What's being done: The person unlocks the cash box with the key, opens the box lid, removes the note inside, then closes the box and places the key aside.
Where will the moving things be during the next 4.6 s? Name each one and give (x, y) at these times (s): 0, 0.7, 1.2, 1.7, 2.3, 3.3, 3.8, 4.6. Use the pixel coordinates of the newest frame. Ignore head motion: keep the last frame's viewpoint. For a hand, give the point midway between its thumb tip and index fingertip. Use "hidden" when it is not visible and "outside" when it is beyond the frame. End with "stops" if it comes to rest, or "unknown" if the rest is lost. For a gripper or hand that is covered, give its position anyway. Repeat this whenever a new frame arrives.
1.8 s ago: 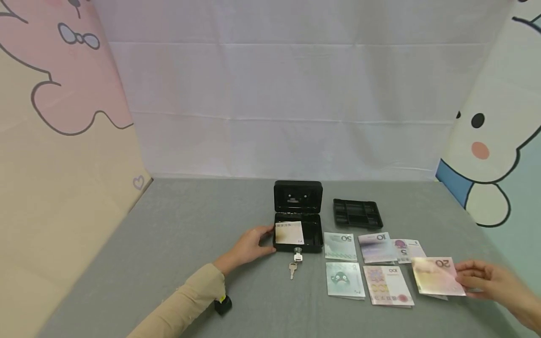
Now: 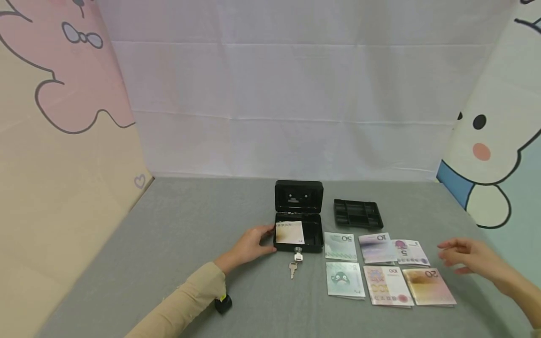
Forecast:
folded cream-yellow banknote: (289, 232) (289, 232) (289, 232) (290, 232) (290, 232) (289, 229) (301, 216) (355, 241)
right hand: (437, 250) (342, 224) (306, 225) (300, 228) (300, 230) (300, 223) (314, 212) (371, 237)

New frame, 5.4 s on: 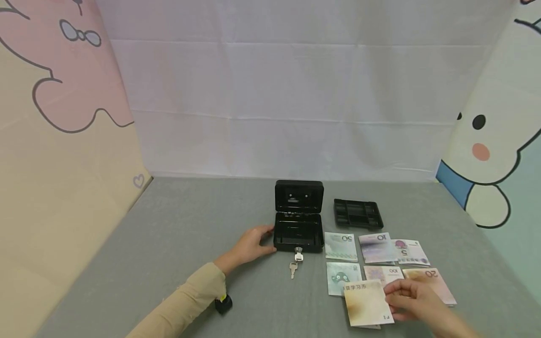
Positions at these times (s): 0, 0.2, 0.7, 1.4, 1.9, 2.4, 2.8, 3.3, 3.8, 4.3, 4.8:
folded cream-yellow banknote: (368, 303) (361, 312) (351, 319) stops
black plastic coin tray: (358, 213) (358, 213) (358, 213) (358, 213) (358, 213) (358, 213) (356, 214) (356, 213) (355, 207) (344, 208) (340, 213)
right hand: (383, 298) (376, 307) (367, 318) (374, 308) (370, 244) (360, 214) (358, 215) (356, 216) (357, 210) (346, 212) (341, 218)

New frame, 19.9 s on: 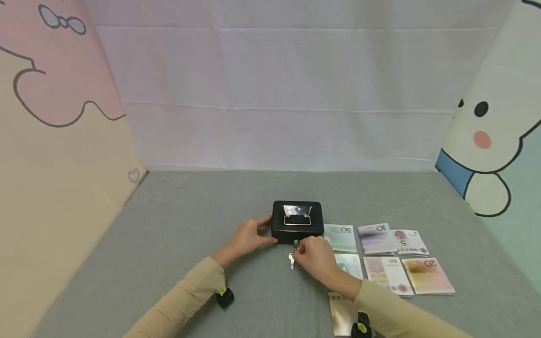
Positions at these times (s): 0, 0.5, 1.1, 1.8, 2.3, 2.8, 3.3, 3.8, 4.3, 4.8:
right hand: (302, 256) (301, 257) (301, 257) (302, 256) (304, 257) (301, 260) (302, 261) (301, 260) (300, 262) (293, 264)

